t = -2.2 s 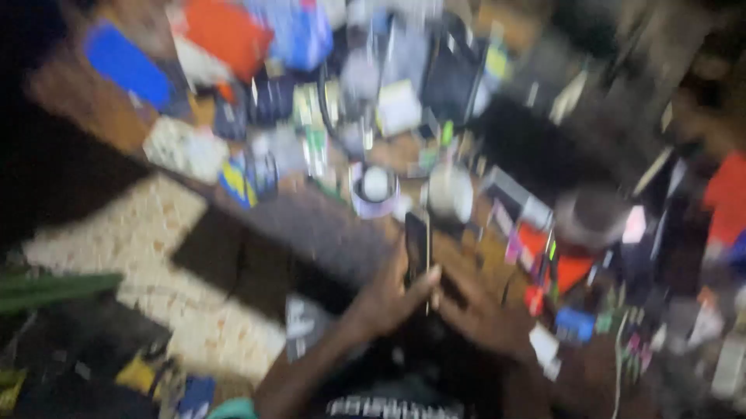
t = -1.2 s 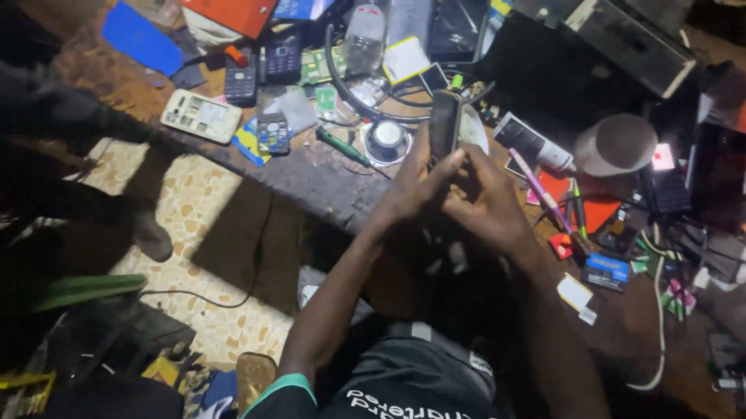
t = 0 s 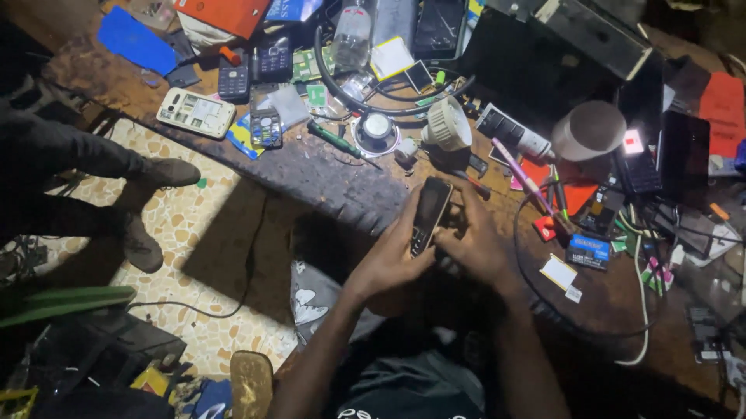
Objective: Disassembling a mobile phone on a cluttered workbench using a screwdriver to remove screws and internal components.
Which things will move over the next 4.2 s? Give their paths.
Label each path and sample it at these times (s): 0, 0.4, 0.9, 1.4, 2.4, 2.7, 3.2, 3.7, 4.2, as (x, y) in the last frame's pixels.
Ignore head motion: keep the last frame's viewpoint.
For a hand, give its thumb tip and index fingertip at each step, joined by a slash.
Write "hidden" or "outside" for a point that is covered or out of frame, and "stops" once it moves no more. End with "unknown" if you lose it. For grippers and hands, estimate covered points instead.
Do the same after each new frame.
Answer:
gold feature phone with orange label: (429, 216) (453, 187) (455, 186) (441, 204) (442, 204) (436, 194) (416, 179) (386, 205) (416, 226)
black phone back cover: hidden hidden hidden hidden hidden (444, 198) (489, 226) (440, 208) (438, 204)
left hand: (435, 249)/(422, 177) (466, 226)/(453, 152) (470, 228)/(464, 151) (451, 241)/(451, 165) (448, 247)/(455, 167) (451, 231)/(450, 160) (414, 195)/(418, 177) (377, 204)/(398, 191) (406, 216)/(431, 223)
right hand: (432, 233)/(435, 175) (468, 185)/(468, 141) (477, 177)/(479, 151) (479, 179)/(467, 174) (477, 191)/(463, 172) (459, 180)/(460, 151) (502, 203)/(506, 179) (462, 223)/(486, 210) (437, 238)/(426, 227)

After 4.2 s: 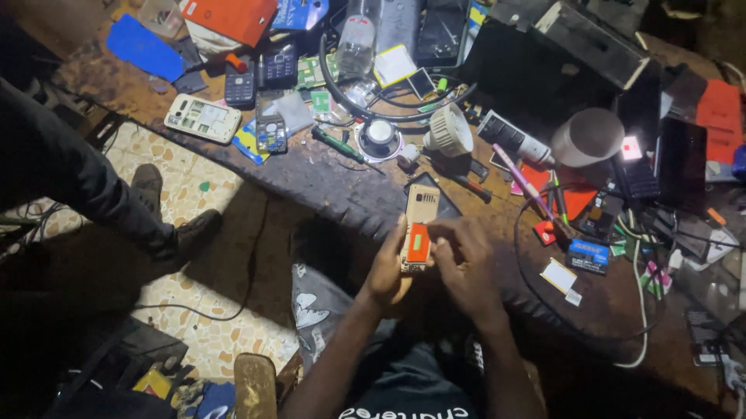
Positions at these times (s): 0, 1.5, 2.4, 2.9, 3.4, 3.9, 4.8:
gold feature phone with orange label: (418, 229) (414, 243) (423, 192) (406, 190) (415, 191) (415, 194) (413, 200)
dark blue keypad phone with lit screen: (636, 169) (636, 169) (636, 169) (636, 169) (668, 157) (668, 162) (667, 165)
left hand: (408, 219)/(433, 226) (405, 232)/(427, 235) (432, 197)/(439, 177) (422, 192)/(421, 178) (426, 197)/(426, 176) (429, 200)/(425, 179) (426, 198)/(432, 195)
right hand: (439, 241)/(428, 230) (418, 244)/(420, 238) (429, 203)/(431, 200) (658, 161)/(674, 154) (641, 153)/(636, 157) (667, 177)/(658, 154) (662, 183)/(668, 159)

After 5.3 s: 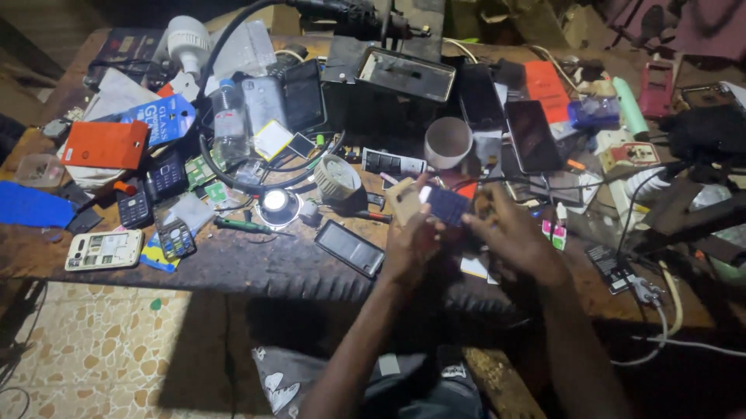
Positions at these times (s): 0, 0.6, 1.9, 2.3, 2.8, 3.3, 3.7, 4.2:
gold feature phone with orange label: (411, 213) (405, 214) (287, 253) (268, 258) (269, 263) (273, 264) (275, 261) (305, 272)
dark blue keypad phone with lit screen: (443, 204) (438, 198) (474, 196) (493, 180) (502, 176) (517, 171) (499, 168) (464, 181)
left hand: (429, 202)/(426, 178) (417, 192)/(420, 193) (276, 280)/(299, 225) (277, 249)/(287, 252) (269, 250)/(282, 246) (266, 246)/(285, 234) (250, 251)/(288, 226) (270, 261)/(324, 245)
right hand: (466, 223)/(474, 198) (455, 224)/(459, 214) (483, 196)/(478, 185) (500, 184)/(497, 173) (512, 179)/(516, 167) (534, 169)/(527, 171) (509, 178)/(504, 181) (482, 180)/(479, 171)

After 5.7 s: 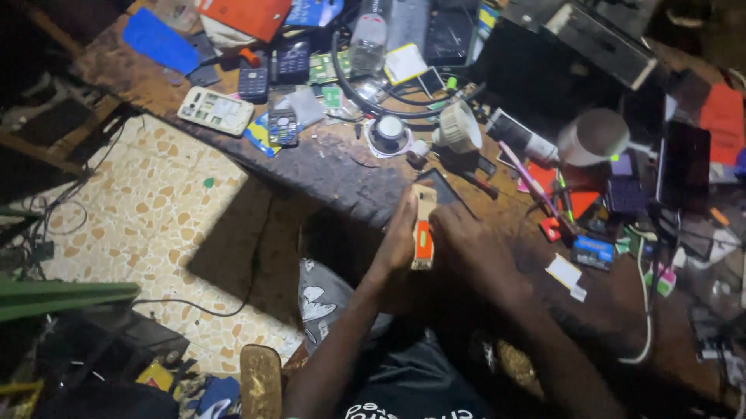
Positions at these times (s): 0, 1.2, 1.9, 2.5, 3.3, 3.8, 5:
gold feature phone with orange label: (423, 228) (432, 224) (452, 231) (462, 237) (462, 235) (464, 235) (466, 205)
green screwdriver: hidden (493, 228) (508, 185) (519, 185) (514, 184) (527, 198) (528, 197)
left hand: (420, 201)/(439, 184) (429, 186)/(460, 205) (458, 194)/(481, 207) (469, 197)/(489, 212) (481, 203)/(492, 214) (475, 198)/(492, 212) (470, 182)/(485, 216)
right hand: (438, 238)/(432, 221) (515, 229)/(507, 226) (502, 164)/(482, 199) (509, 170)/(489, 208) (502, 167)/(485, 202) (521, 183)/(493, 212) (491, 189)/(467, 218)

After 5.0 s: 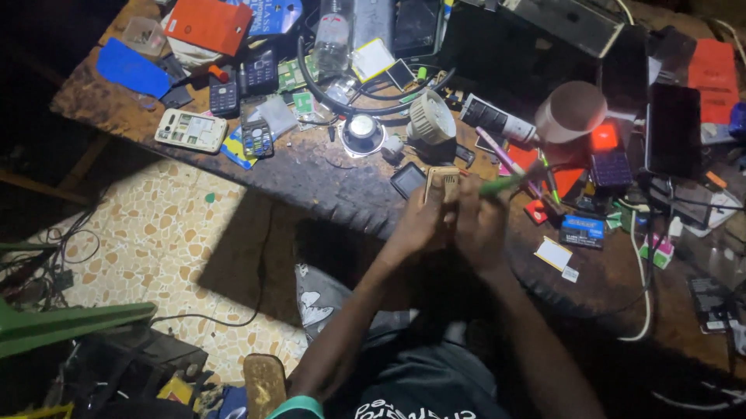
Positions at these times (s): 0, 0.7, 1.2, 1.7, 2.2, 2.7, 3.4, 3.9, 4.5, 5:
gold feature phone with orange label: (441, 198) (445, 184) (441, 189) (442, 189) (440, 179) (417, 210) (360, 200) stops
dark blue keypad phone with lit screen: (607, 156) (607, 156) (607, 156) (607, 156) (607, 156) (607, 156) (659, 143) (635, 141) (602, 154) (602, 153)
green screwdriver: (506, 183) (490, 134) (547, 162) (452, 224) (456, 216) (658, 153) hidden hidden (657, 150) (657, 150)
left hand: (440, 175)/(463, 207) (451, 158)/(463, 185) (413, 154)/(465, 176) (434, 150)/(444, 152) (429, 149)/(457, 159) (430, 201)/(442, 196) (367, 186)/(375, 181) stops
right hand: (468, 178)/(449, 210) (464, 148)/(455, 185) (511, 154)/(488, 170) (442, 197)/(446, 190) (446, 189)/(448, 184) (667, 176)/(672, 160) (644, 149)/(647, 146) (616, 161)/(621, 143) (568, 184)/(581, 160) (570, 193)/(583, 163)

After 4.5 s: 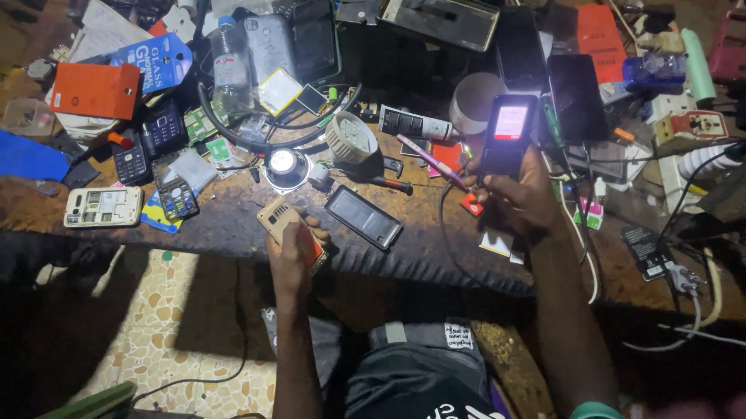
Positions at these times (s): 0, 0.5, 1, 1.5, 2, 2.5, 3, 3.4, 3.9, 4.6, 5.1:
dark blue keypad phone with lit screen: (507, 140) (504, 140) (500, 142) (492, 142) (498, 146) (493, 153) (492, 158) (495, 162) (491, 162) (482, 164) (479, 164)
right hand: (482, 177)/(489, 150) (484, 186)/(489, 153) (488, 183)/(490, 150) (482, 191)/(484, 151) (491, 191)/(483, 154) (490, 191)/(473, 155) (477, 184)/(469, 167) (489, 178)/(480, 165) (487, 178)/(477, 167) (479, 176)/(469, 167) (479, 176)/(468, 169)

